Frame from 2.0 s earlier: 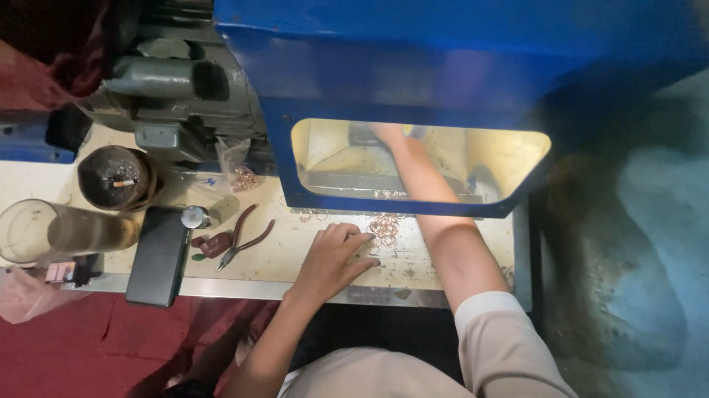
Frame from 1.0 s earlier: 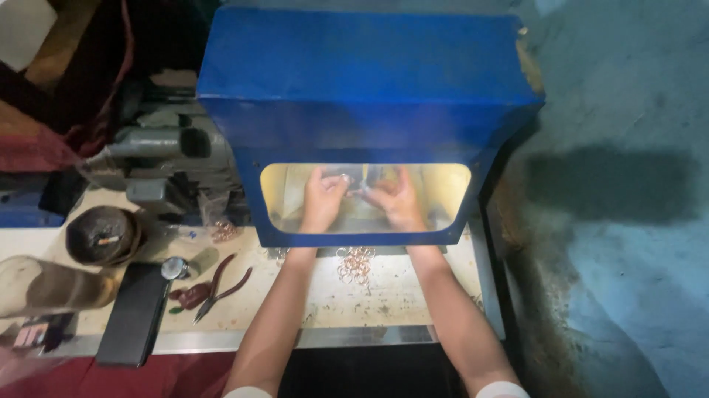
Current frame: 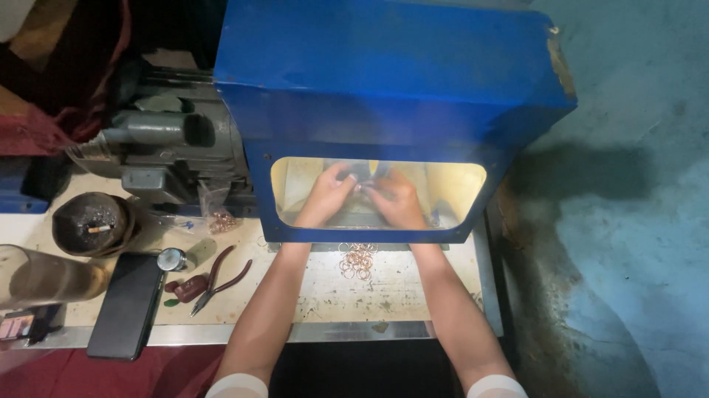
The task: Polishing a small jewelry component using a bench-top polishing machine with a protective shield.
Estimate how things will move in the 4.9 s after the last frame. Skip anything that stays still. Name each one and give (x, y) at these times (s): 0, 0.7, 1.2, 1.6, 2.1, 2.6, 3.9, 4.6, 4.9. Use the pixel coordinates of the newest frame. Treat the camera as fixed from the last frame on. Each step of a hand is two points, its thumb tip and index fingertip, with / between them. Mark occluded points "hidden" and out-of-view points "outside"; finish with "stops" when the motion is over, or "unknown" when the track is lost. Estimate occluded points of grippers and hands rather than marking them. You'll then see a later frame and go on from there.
small metal jewelry ring: (359, 186) (369, 186) (368, 174) (370, 179) (372, 183) (365, 175) stops
left hand: (355, 176)/(352, 164) (364, 182)/(369, 181) (369, 170)/(369, 164) (371, 177)/(372, 171) (373, 182)/(372, 174) (366, 175)/(369, 173) stops
right hand: (364, 191)/(367, 184) (371, 192)/(372, 193) (373, 178)/(374, 183) (373, 179)/(376, 187) (374, 185)/(381, 184) (366, 181)/(374, 181) (375, 179)/(376, 183) (366, 182)/(367, 181) (371, 178)/(375, 179)

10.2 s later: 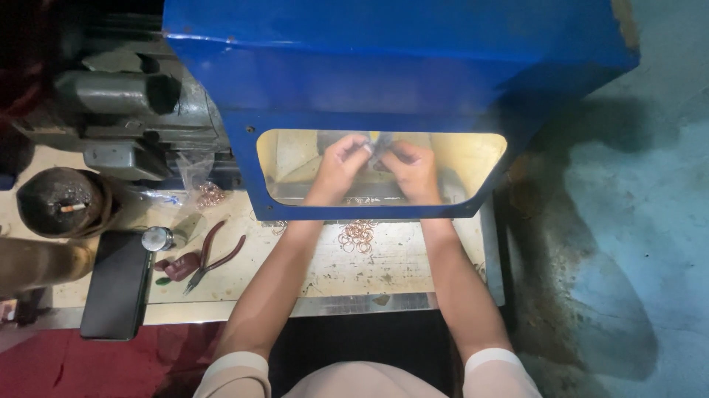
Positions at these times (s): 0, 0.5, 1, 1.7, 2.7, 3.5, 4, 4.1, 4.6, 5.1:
small metal jewelry ring: (371, 148) (368, 142) (368, 143) (366, 153) (369, 146) (378, 161) (378, 158) (379, 153) (376, 151) (370, 147)
left hand: (371, 146)/(374, 141) (370, 143)/(371, 140) (370, 145)/(374, 140) (363, 155)/(363, 149) (364, 146)/(369, 140) (376, 166)/(379, 165) (371, 161)/(377, 161) (374, 158)/(376, 158) (378, 149)/(383, 146) (369, 149)/(371, 147)
right hand: (374, 153)/(377, 152) (369, 150)/(375, 154) (370, 143)/(371, 144) (360, 152)/(367, 155) (372, 150)/(370, 152) (377, 163)/(375, 162) (376, 160)/(376, 163) (381, 158)/(383, 160) (379, 149)/(383, 154) (371, 148)/(374, 152)

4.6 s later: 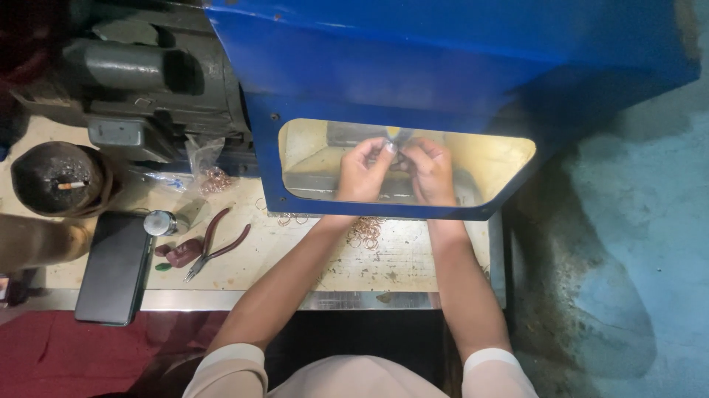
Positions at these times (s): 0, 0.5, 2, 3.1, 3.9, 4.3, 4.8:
left hand: (395, 144)/(399, 142) (387, 144)/(389, 142) (381, 148)/(384, 141) (383, 136)/(384, 132) (378, 148)/(387, 143) (388, 145)/(386, 137) (384, 141)/(386, 134)

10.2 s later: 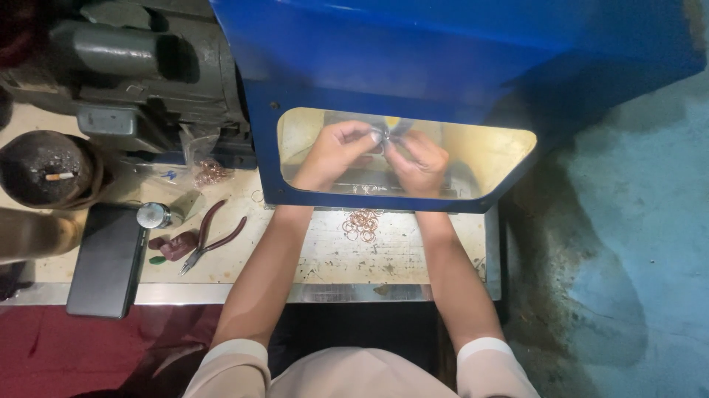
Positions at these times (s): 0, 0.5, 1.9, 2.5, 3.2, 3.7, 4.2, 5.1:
left hand: (383, 135)/(383, 129) (385, 131)/(384, 127) (386, 134)/(389, 127) (383, 135)/(381, 125) (383, 127)/(383, 121) (389, 138)/(389, 130) (384, 133)/(387, 130) (324, 98)/(328, 112)
right hand: (384, 138)/(387, 136) (382, 134)/(386, 136) (391, 134)/(388, 139) (382, 139)/(387, 143) (387, 132)/(387, 141) (389, 147)/(392, 143) (391, 135)/(390, 139) (343, 198)/(343, 196)

